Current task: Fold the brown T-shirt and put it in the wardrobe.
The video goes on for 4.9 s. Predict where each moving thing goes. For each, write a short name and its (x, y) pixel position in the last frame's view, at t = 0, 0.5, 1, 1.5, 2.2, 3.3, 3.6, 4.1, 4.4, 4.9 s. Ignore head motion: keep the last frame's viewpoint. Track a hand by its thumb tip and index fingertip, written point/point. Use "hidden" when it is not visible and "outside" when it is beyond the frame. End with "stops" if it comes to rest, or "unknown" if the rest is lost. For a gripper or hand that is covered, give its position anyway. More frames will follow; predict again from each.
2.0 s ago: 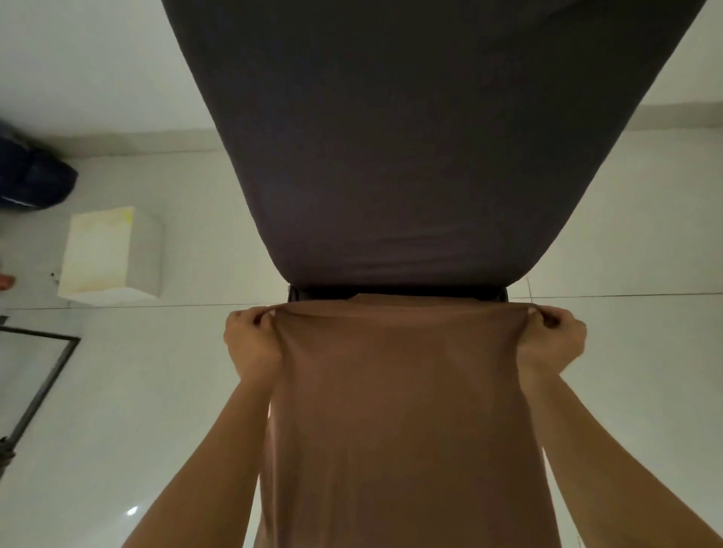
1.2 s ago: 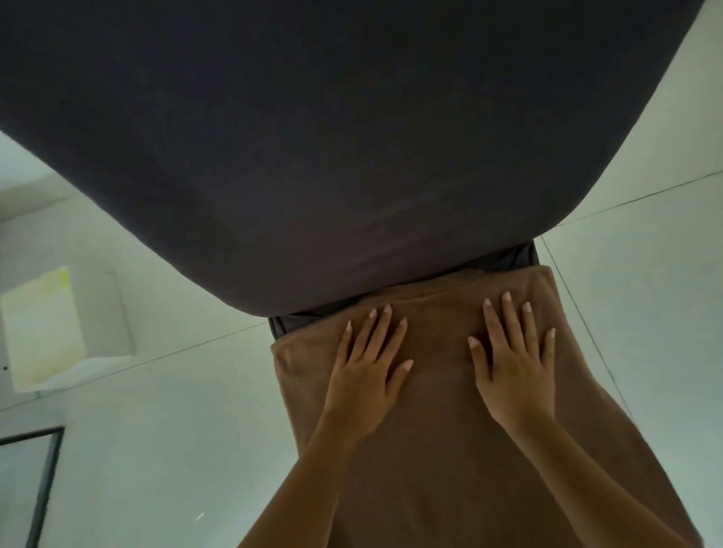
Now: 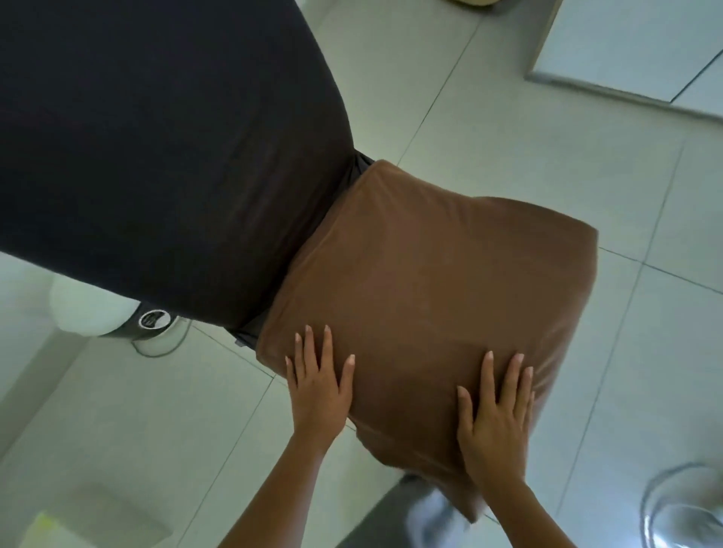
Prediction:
brown T-shirt: (429, 316) (421, 314) (422, 312) (420, 323) (431, 300) (437, 289) (435, 288) (441, 281) stops
left hand: (353, 354)/(325, 333) (306, 385)/(276, 356) (315, 391)/(311, 388) (307, 401)/(309, 402) (291, 286)/(296, 292) (304, 279)/(299, 289) (297, 280)/(289, 292) (358, 223)/(358, 235) (391, 215)/(372, 233) (366, 212)/(365, 221)
right hand: (464, 385)/(493, 354) (508, 465)/(494, 455) (498, 490)/(488, 479) (471, 510)/(477, 530) (612, 517)/(627, 517) (529, 414)/(518, 424) (537, 418)/(521, 426) (472, 314)/(471, 311) (443, 255)/(436, 279) (429, 276)/(448, 278)

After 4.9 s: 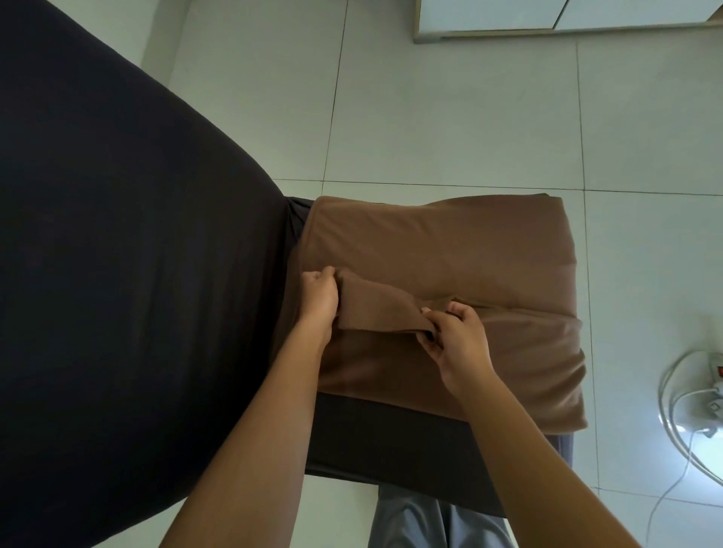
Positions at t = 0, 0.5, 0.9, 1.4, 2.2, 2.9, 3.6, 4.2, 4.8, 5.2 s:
brown T-shirt: (435, 307) (433, 307) (433, 307) (429, 306) (442, 282) (448, 292) (442, 299) (445, 284) (442, 299) (447, 297)
left hand: (328, 264)/(331, 272) (338, 275)/(328, 280) (328, 299)/(313, 286) (403, 264)/(383, 242) (462, 201)/(460, 212) (430, 193)/(424, 183) (421, 195)/(392, 203) (364, 185)/(365, 183) (326, 247)/(337, 242) (350, 279)/(313, 290)
right hand: (424, 312)/(441, 301) (422, 333)/(428, 340) (442, 330)/(458, 339) (462, 280)/(479, 250) (491, 189)/(490, 194) (563, 220)/(569, 233) (579, 262)/(584, 251) (591, 264)/(592, 252) (628, 295)/(624, 280) (590, 321)/(579, 316)

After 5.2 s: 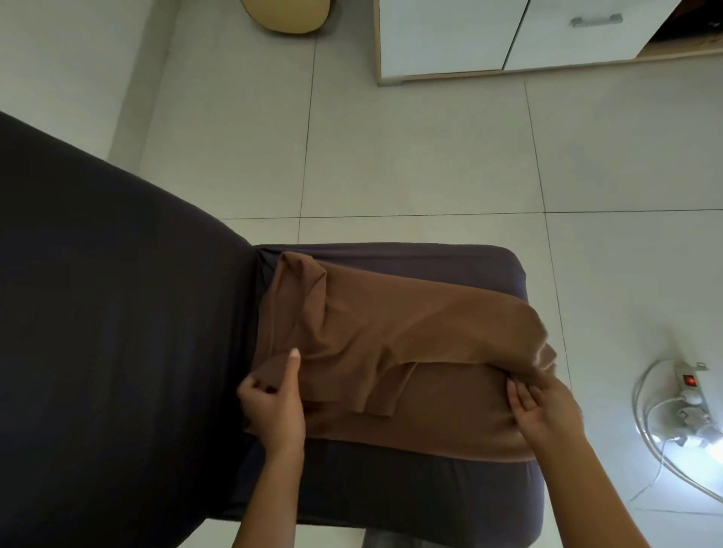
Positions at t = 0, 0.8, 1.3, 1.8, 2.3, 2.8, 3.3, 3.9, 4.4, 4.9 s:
brown T-shirt: (395, 362) (381, 393) (384, 395) (381, 399) (382, 394) (387, 397) (385, 400) (379, 398) (382, 395) (396, 395)
left hand: (295, 357)/(262, 367) (243, 338)/(259, 335) (270, 342)/(278, 355) (242, 361)/(262, 366) (256, 370)/(258, 373) (292, 380)/(288, 378) (258, 362)/(268, 350) (243, 356)/(255, 350) (235, 334)/(242, 325) (237, 347)/(244, 338)
right hand: (532, 375)/(525, 366) (525, 396)/(522, 379) (471, 371)/(476, 365) (504, 383)/(507, 370) (520, 376)/(515, 364) (493, 385)/(489, 366) (365, 393)/(373, 401) (442, 361)/(434, 350) (569, 367)/(561, 343) (599, 377)/(597, 374)

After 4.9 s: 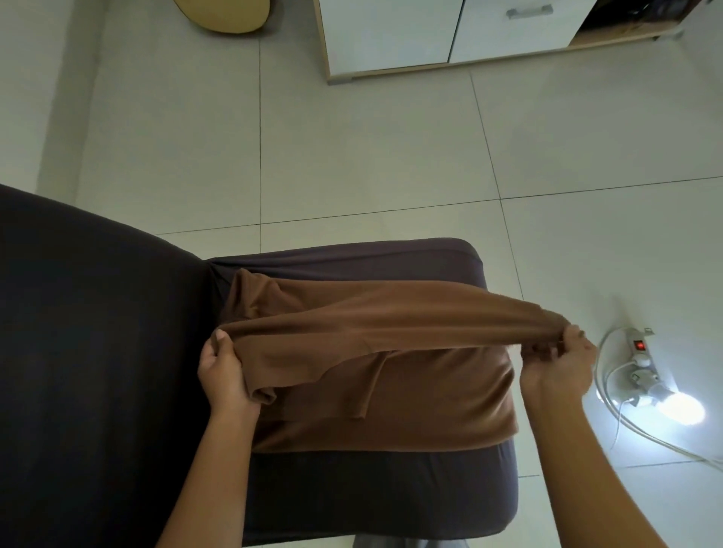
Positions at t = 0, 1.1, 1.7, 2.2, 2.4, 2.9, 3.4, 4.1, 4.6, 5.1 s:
brown T-shirt: (378, 362) (373, 370) (376, 370) (371, 370) (369, 367) (355, 361) (350, 369) (353, 375) (351, 381) (347, 380)
left hand: (220, 329)/(227, 322) (414, 298)/(406, 285) (403, 289)/(396, 282) (349, 307)/(331, 286) (296, 308)/(275, 285) (248, 303)/(232, 293) (236, 313)/(240, 325) (283, 377)/(278, 379) (263, 412)/(277, 418) (248, 352)/(229, 335)
right hand: (561, 327)/(560, 325) (536, 354)/(519, 347) (517, 366)/(517, 359) (516, 355)/(511, 352) (516, 359)/(536, 364) (312, 346)/(317, 339) (337, 369)/(341, 380) (333, 407)/(350, 396) (362, 437)/(381, 445) (349, 353)/(360, 335)

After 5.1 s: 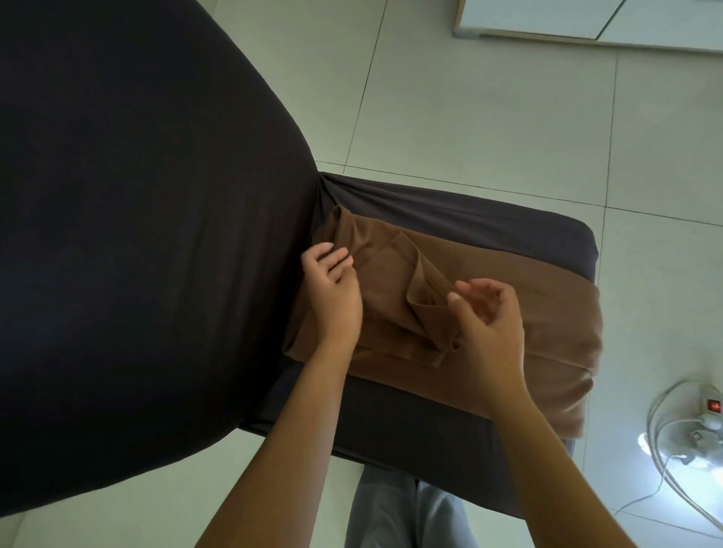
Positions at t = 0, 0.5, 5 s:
left hand: (346, 266)/(332, 245) (373, 260)/(367, 267) (315, 294)/(349, 287)
right hand: (453, 295)/(468, 282) (475, 275)/(475, 273) (372, 265)/(367, 250)

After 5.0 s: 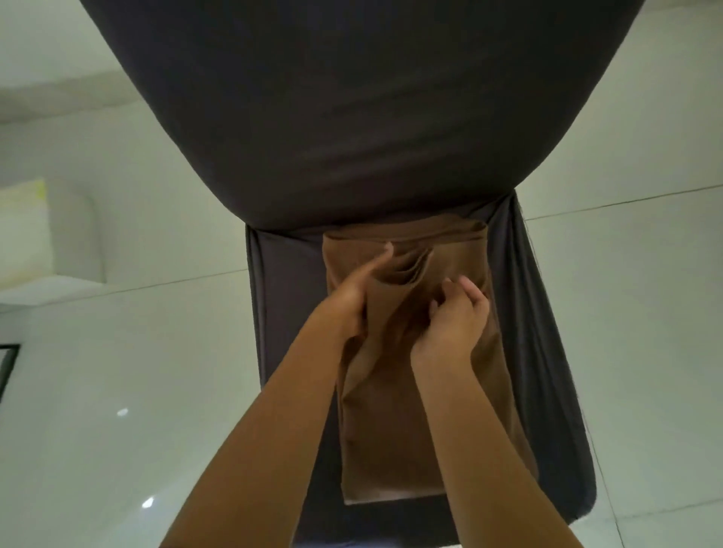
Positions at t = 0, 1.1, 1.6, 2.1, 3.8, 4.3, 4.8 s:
brown T-shirt: (412, 362) (422, 355) (417, 333) (420, 342) (668, 495) hidden hidden
left hand: (391, 239)/(412, 270) (327, 257)/(348, 259) (325, 245)/(315, 229) (374, 299)/(341, 266) unknown
right hand: (445, 282)/(458, 271) (490, 248)/(495, 242) (461, 233)/(462, 212) (451, 287)/(473, 249) outside/(469, 542) unknown

